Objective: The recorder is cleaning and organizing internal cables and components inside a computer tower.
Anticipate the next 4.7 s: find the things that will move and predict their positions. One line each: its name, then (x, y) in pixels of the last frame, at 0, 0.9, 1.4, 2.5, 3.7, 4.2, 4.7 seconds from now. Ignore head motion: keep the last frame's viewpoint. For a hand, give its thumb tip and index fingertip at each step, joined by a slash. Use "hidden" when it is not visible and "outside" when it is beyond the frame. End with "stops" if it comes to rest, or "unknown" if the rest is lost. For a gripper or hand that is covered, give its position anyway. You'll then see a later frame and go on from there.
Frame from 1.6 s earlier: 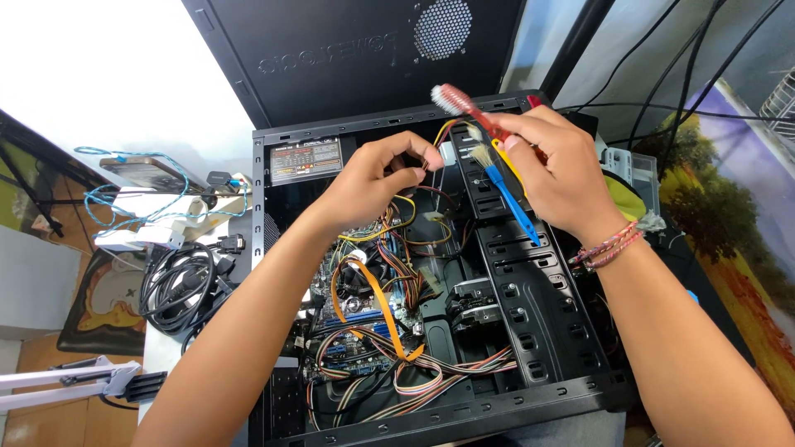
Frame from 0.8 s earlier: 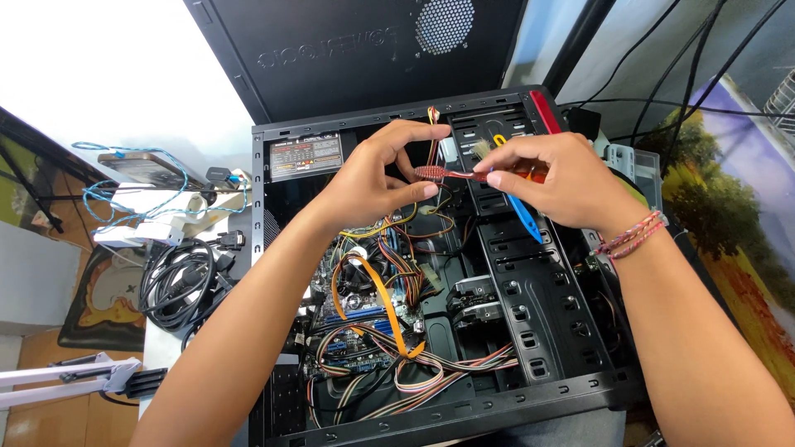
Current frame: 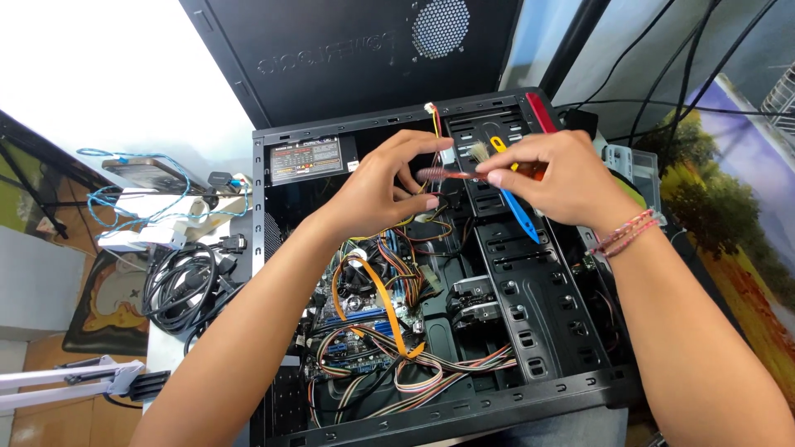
red toothbrush: (479, 175) (486, 159) (481, 177) (478, 182) (476, 180) (476, 185) (481, 176)
left hand: (437, 202)/(453, 143) (433, 209)/(449, 128) (435, 215)/(450, 137) (436, 218)/(451, 141) stops
right hand: (493, 179)/(484, 169) (499, 163)/(492, 151) (493, 179)/(486, 170) (493, 186)/(485, 176) (488, 184)/(483, 175) (490, 190)/(484, 179) (494, 180)/(489, 171)

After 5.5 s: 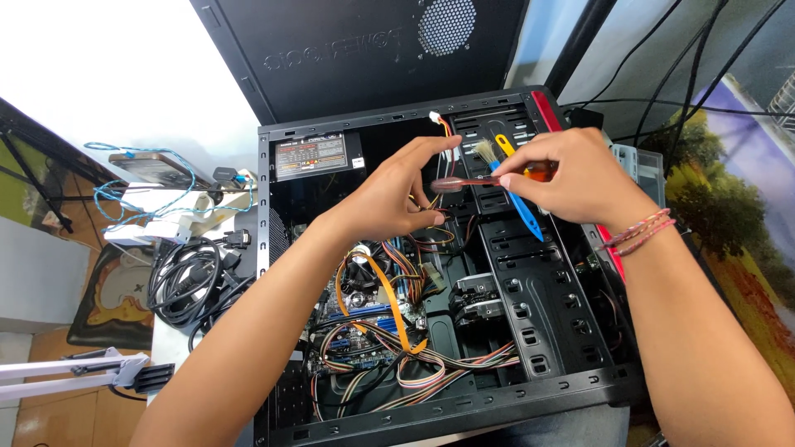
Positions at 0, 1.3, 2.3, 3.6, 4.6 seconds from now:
red toothbrush: (492, 181) (484, 161) (484, 162) (485, 164) (514, 118)
power cable with white connectors: (446, 133) (440, 141) (441, 140) (445, 140) (445, 150)
left hand: (441, 221)/(462, 138) (437, 173)/(425, 115) (436, 169)/(419, 116) (434, 170)/(417, 116) (434, 172)/(424, 126)
right hand: (503, 185)/(501, 176) (500, 165)/(487, 152) (500, 169)/(491, 153) (500, 170)/(491, 155) (527, 129)/(520, 114)

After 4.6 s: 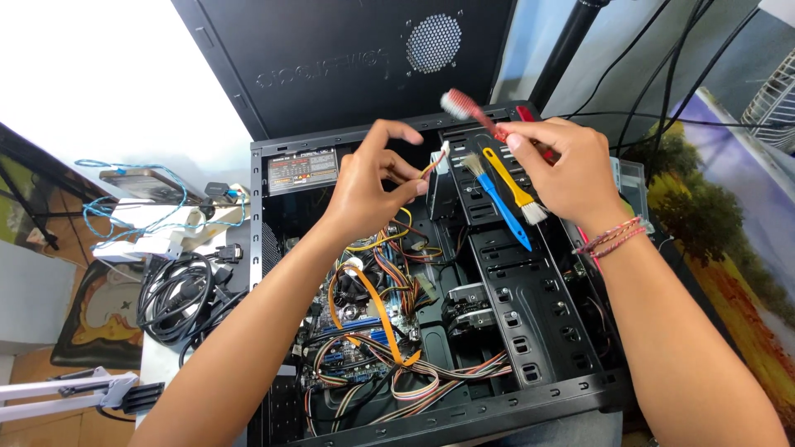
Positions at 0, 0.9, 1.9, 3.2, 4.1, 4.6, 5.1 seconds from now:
red toothbrush: (498, 132) (459, 164) (486, 172) (499, 161) (494, 169) (498, 160) (492, 162)
power cable with white connectors: (434, 163) (435, 172) (429, 181) (435, 177) stops
left hand: (423, 184)/(413, 140) (433, 178)/(436, 176) stops
right hand: (511, 142)/(504, 128) (468, 168)/(464, 158) (489, 176)/(488, 166) (501, 162)/(502, 156) (496, 172)/(497, 159) (498, 164)/(501, 153) (494, 165)/(497, 159)

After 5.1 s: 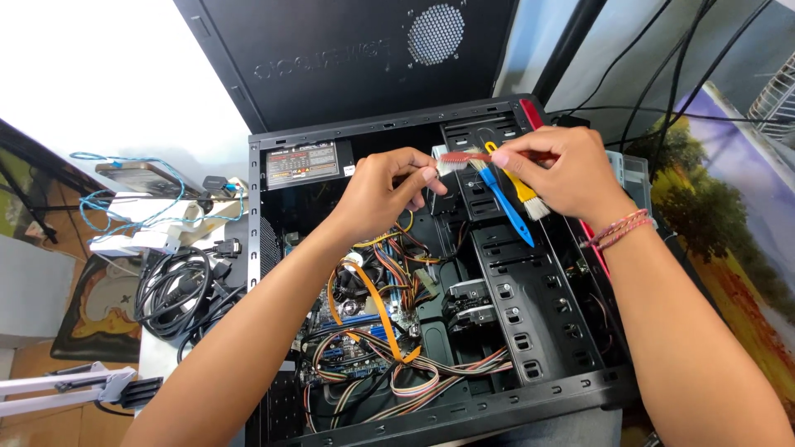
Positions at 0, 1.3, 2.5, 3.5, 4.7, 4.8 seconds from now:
red toothbrush: (496, 156) (507, 142) (492, 156) (490, 167) (500, 160) (491, 163)
left hand: (433, 170)/(437, 175) (426, 174)/(416, 165) (430, 167)/(432, 173) (435, 172)/(436, 182) stops
right hand: (498, 160)/(500, 154) (512, 147)/(512, 142) (499, 162)/(497, 146) (494, 172)/(495, 155) (503, 164)/(510, 150) (495, 168)/(503, 156)

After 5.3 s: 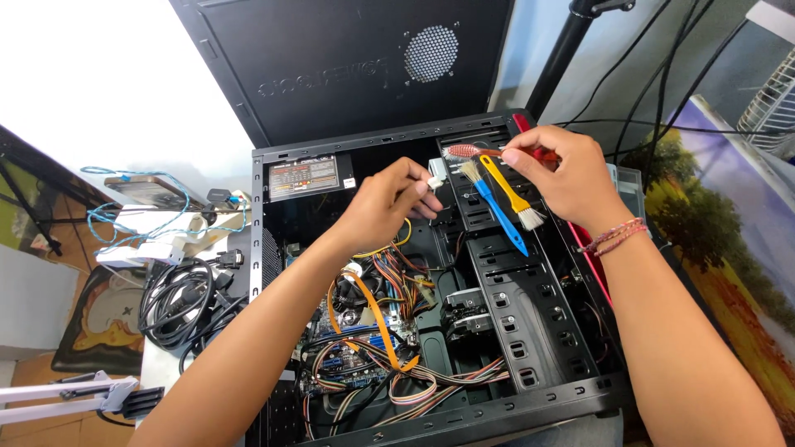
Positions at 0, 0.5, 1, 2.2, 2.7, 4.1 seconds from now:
red toothbrush: (503, 154) (491, 172) (488, 176) (500, 164) (497, 168) (487, 171)
right hand: (507, 157)/(507, 154) (496, 175)/(498, 169) (494, 181)/(495, 172) (502, 167)/(508, 164) (500, 172)/(502, 166) (491, 175)/(492, 173)

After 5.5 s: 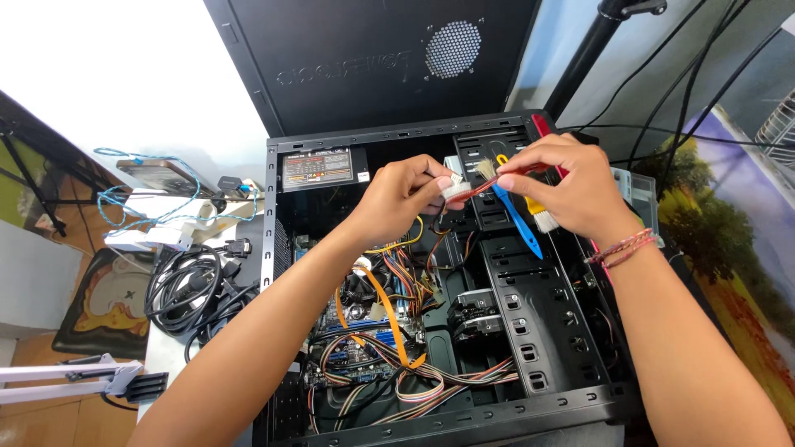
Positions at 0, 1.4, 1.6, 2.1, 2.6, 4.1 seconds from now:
red toothbrush: (497, 180) (507, 176) (505, 172) (506, 172) (533, 156) (511, 199)
yellow paintbrush: (530, 200) (530, 200) (530, 200) (530, 200) (530, 200) (529, 159)
left hand: (446, 177)/(452, 184) (446, 177)/(452, 189) (449, 178)/(454, 188) (449, 180)/(453, 183) (453, 191)/(455, 177) (450, 198)/(456, 179)
right hand: (504, 185)/(507, 170) (512, 180)/(516, 163) (510, 177)/(510, 165) (511, 175)/(511, 168) (537, 163)/(534, 153) (511, 155)/(526, 151)

